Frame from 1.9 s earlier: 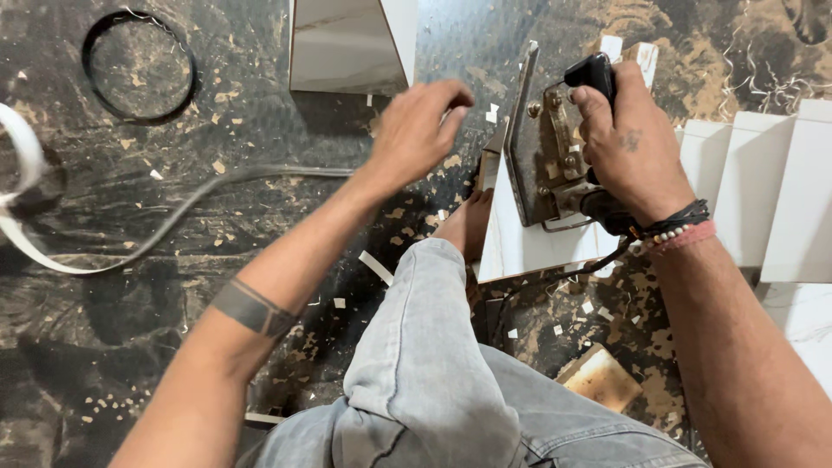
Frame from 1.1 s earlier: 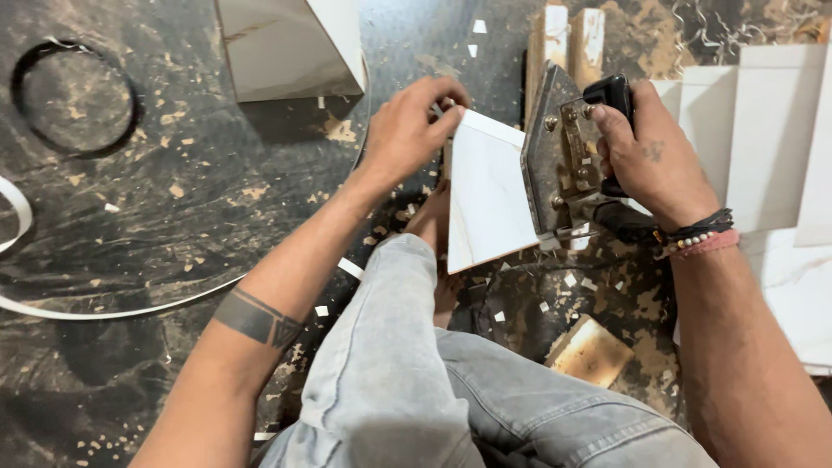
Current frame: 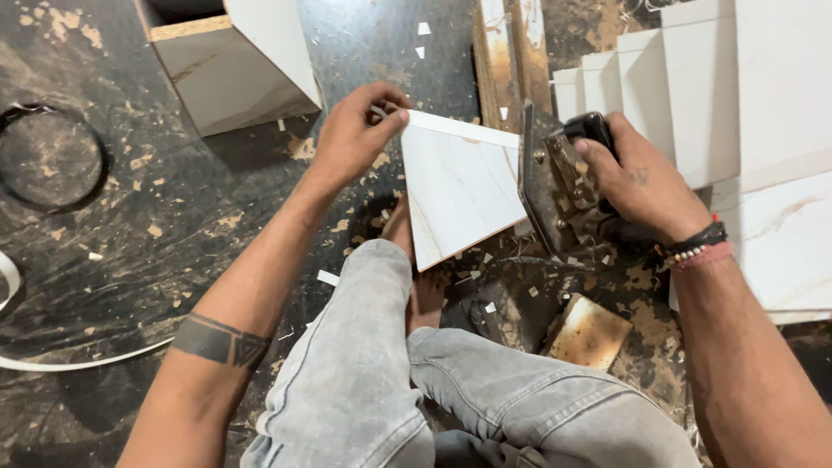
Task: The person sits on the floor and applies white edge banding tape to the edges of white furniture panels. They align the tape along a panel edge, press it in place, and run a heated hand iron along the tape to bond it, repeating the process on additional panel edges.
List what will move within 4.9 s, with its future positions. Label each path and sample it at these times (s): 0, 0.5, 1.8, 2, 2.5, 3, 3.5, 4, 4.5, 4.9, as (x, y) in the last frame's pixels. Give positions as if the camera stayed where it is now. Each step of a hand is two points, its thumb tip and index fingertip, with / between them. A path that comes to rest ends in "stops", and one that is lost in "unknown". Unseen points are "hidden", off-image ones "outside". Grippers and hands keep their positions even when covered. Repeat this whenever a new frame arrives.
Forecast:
metal hand iron with black handle: (562, 179) (590, 306) (577, 294) stops
white trapezoid marble-pattern panel: (462, 185) (472, 199) (476, 197) (473, 187) (471, 189) (467, 188) (460, 190) (473, 195) (471, 187) (472, 188)
left hand: (404, 114)/(404, 109) (483, 143)/(485, 129) (484, 145)/(494, 129) (457, 117)/(448, 109) (438, 103)/(422, 104) (483, 85)/(461, 84) (444, 87)/(421, 110) (501, 120)/(484, 84) (455, 96)/(423, 111) (449, 94)/(411, 118)
right hand: (581, 142)/(596, 144) (607, 292)/(604, 285) (528, 159)/(532, 139) (511, 107)/(511, 107) (515, 78)/(506, 122) (521, 82)/(510, 118) (447, 58)/(458, 78) (544, 69)/(529, 105) (546, 63)/(526, 104) (566, 89)/(533, 116)

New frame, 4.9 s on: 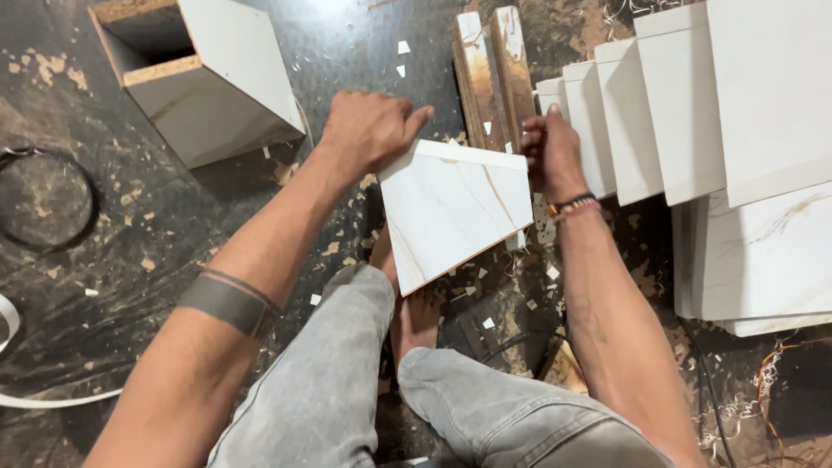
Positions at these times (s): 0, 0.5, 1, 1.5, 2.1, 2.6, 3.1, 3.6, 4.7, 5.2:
metal hand iron with black handle: (567, 315) (567, 315) (567, 315) (567, 315) (567, 315) (567, 315) (567, 315) (567, 315) (588, 321) (563, 291)
long white edge banding tape: (65, 403) (65, 403) (65, 403) (65, 403) (315, 186) (454, 285) (492, 287) (498, 285) (387, 340) (356, 348)
left hand: (429, 110)/(393, 135) (428, 110)/(390, 139) (426, 109)/(397, 134) (419, 108)/(396, 131) (304, 203)/(297, 196) (387, 268)/(401, 256) (401, 281)/(417, 245) (447, 283)/(458, 248) (474, 252)/(479, 243) (473, 252)/(476, 245)
right hand: (550, 97)/(518, 125) (526, 162)/(535, 165) (534, 147)/(546, 158) (505, 132)/(506, 112) (572, 150)/(550, 146) (514, 242)/(500, 201) (525, 219)/(535, 203) (523, 211)/(530, 195) (605, 312)/(608, 314) (579, 227)/(585, 233)

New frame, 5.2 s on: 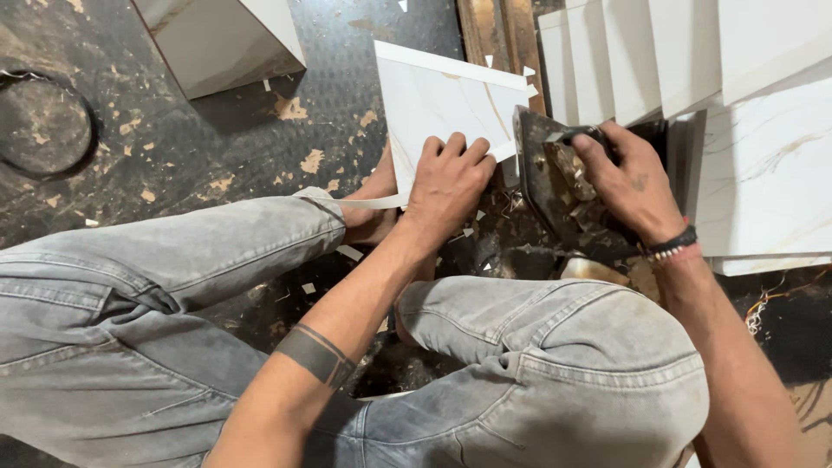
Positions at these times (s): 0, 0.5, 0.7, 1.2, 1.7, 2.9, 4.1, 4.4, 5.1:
metal hand iron with black handle: (566, 179) (537, 164) (515, 166) (483, 170) (528, 160) (430, 190) (426, 196) (430, 197) (484, 171)
long white edge banding tape: (370, 203) (360, 202) (355, 203) (317, 210) (316, 212) (302, 196) (290, 204) (232, 196) (196, 178)
left hand: (477, 172)/(479, 166) (475, 174)/(476, 168) (459, 186)/(458, 179) (419, 204)/(420, 195) (421, 203)/(422, 197) (398, 198)/(393, 194) (375, 218)/(379, 210) (382, 206)/(365, 174) (409, 200)/(404, 194)
right hand: (581, 140)/(586, 153) (543, 119)/(562, 129) (517, 122)/(534, 120) (485, 129)/(504, 132) (535, 108)/(553, 121) (435, 138)/(458, 150) (434, 140)/(451, 156) (438, 141)/(456, 158) (488, 122)/(511, 140)

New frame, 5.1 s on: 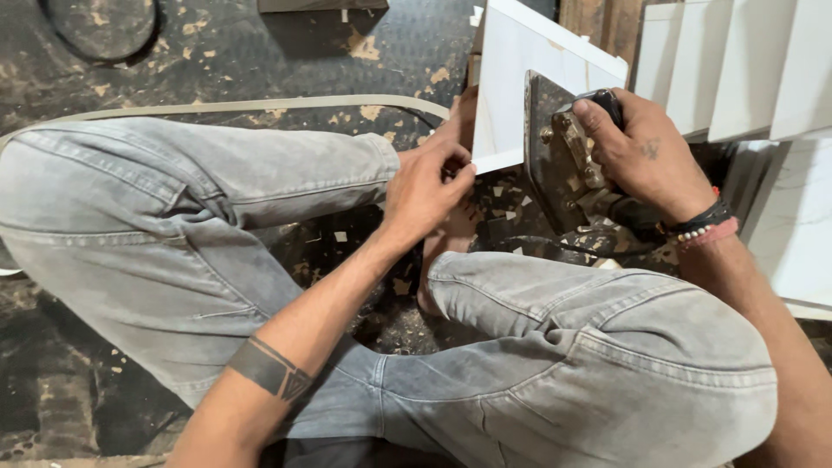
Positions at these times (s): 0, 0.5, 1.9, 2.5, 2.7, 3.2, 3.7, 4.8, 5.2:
metal hand iron with black handle: (569, 153) (656, 148) (715, 249) stops
white trapezoid marble-pattern panel: (526, 72) (526, 72) (600, 84) (563, 80) (559, 79) (543, 73) (547, 71) (563, 82) (536, 86)
left hand: (471, 168)/(466, 161) (476, 168)/(471, 162) (502, 175)/(500, 156) (502, 173)/(497, 157) (501, 174)/(495, 156) (485, 158)/(484, 140) (483, 153)/(470, 122) (493, 155)/(489, 120) (486, 158)/(474, 142)
right hand: (579, 105)/(591, 130) (636, 96)/(639, 129) (639, 218)/(662, 208) (601, 137)/(608, 115) (617, 126)/(626, 107) (547, 77)/(597, 13) (579, 76)/(620, 21) (493, 110)/(518, 45) (586, 84)/(621, 39)

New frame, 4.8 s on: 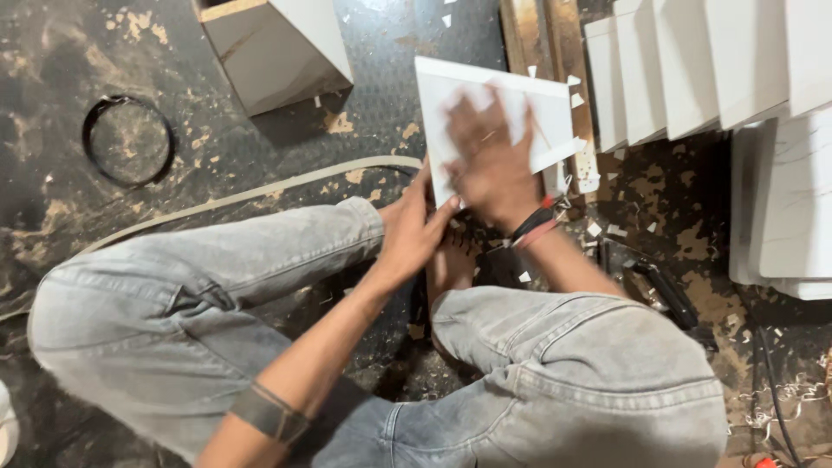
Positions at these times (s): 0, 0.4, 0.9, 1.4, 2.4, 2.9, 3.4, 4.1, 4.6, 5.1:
white trapezoid marble-pattern panel: (487, 127) (477, 131) (489, 127) (488, 126) (489, 118) (487, 127) (485, 129) (498, 160) (498, 155) (491, 162)
long white edge banding tape: (241, 195) (241, 195) (241, 195) (241, 195) (241, 195) (241, 195) (241, 195) (241, 195) (165, 198) (222, 187)
left hand: (451, 199)/(441, 170) (451, 202)/(443, 187) (453, 202)/(446, 188) (455, 201)/(448, 188) (446, 201)/(449, 185) (457, 221)/(445, 180) (462, 212)/(441, 176) (441, 128)/(445, 127) (362, 191)/(360, 185) (332, 103)/(325, 100)
right hand: (449, 158)/(454, 99) (530, 114)/(555, 67) (580, 142)/(573, 139) (564, 152)/(577, 148) (451, 192)/(451, 139) (587, 132)/(582, 112) (543, 164)/(559, 137) (567, 144)/(574, 137) stops

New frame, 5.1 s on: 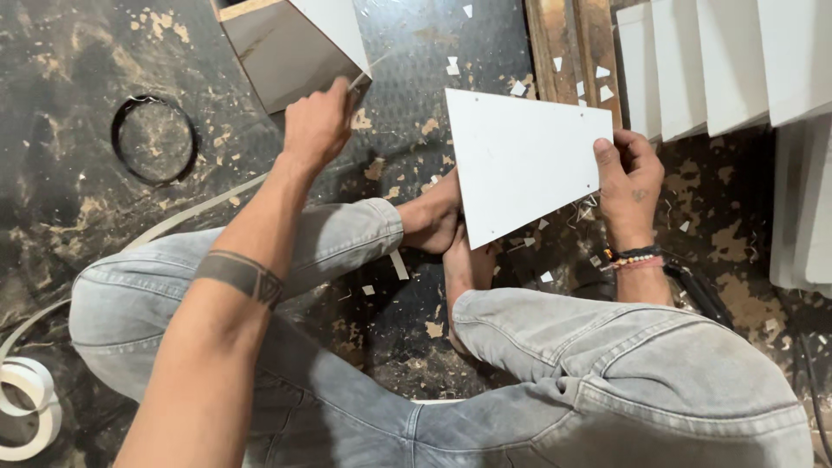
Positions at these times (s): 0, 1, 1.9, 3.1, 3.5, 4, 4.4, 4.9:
metal hand iron with black handle: (689, 292) (689, 292) (689, 292) (689, 292) (689, 292) (662, 270) (634, 221) (476, 128)
long white edge banding tape: (247, 186) (437, 112) (343, 95) (341, 69) (339, 71) (320, 72) (307, 74) (292, 72)
left hand: (356, 98)/(348, 95) (443, 125)/(441, 104) (549, 123)/(559, 106) (550, 119)/(559, 102) (553, 116)/(558, 102) (556, 114)/(562, 100) (561, 110)/(565, 98) (563, 106)/(563, 100)
right hand: (598, 141)/(609, 133) (697, 157)/(693, 161) (600, 123)/(618, 113) (601, 117)/(603, 106) (663, 182)/(667, 190) (678, 268)/(685, 271) (728, 167)/(710, 192) (657, 68)/(658, 100)

